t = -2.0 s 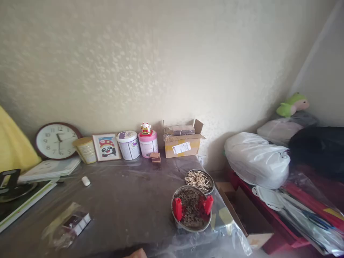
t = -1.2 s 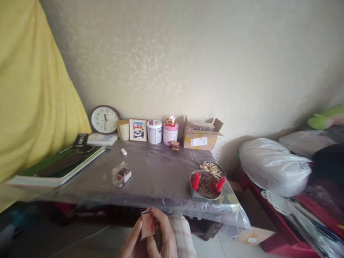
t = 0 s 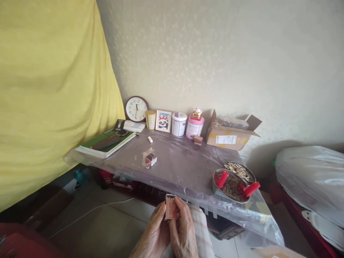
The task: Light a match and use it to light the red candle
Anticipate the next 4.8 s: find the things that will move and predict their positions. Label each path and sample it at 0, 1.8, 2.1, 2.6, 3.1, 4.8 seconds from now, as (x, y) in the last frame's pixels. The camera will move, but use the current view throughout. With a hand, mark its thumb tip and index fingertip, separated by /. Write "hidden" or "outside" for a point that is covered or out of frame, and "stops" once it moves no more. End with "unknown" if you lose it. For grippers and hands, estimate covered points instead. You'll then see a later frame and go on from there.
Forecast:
small red matchbox: (170, 208) (169, 226) (169, 226) (168, 217) (167, 212) (177, 204)
wooden matchstick: hidden hidden hidden (180, 200) (174, 209) hidden
left hand: (165, 205)/(171, 201) (167, 210)/(174, 225) (169, 211)/(173, 223) (163, 208)/(171, 198) (164, 201)/(170, 194) (176, 205)/(178, 198)
right hand: (175, 215)/(175, 197) (176, 213)/(177, 221) (176, 213)/(178, 221) (188, 203)/(184, 206) (176, 212)/(175, 214) unknown

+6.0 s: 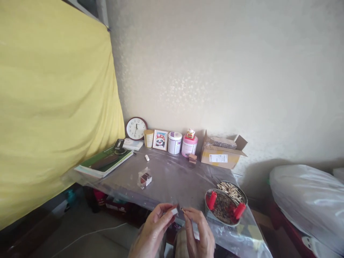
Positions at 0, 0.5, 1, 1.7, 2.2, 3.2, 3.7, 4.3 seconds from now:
small red matchbox: (173, 211) (174, 212) (169, 213) (164, 215) stops
wooden matchstick: (184, 211) (187, 218) (214, 200) (226, 201) (222, 198) (219, 196) stops
left hand: (171, 210)/(175, 207) (173, 210)/(175, 208) (166, 212)/(168, 211) (160, 215)/(163, 214) (161, 214)/(163, 213) (159, 214)/(162, 214) stops
right hand: (186, 219)/(183, 216) (190, 221)/(187, 218) (218, 207)/(217, 207) (231, 206)/(230, 206) (226, 203)/(227, 204) (223, 199)/(223, 201) stops

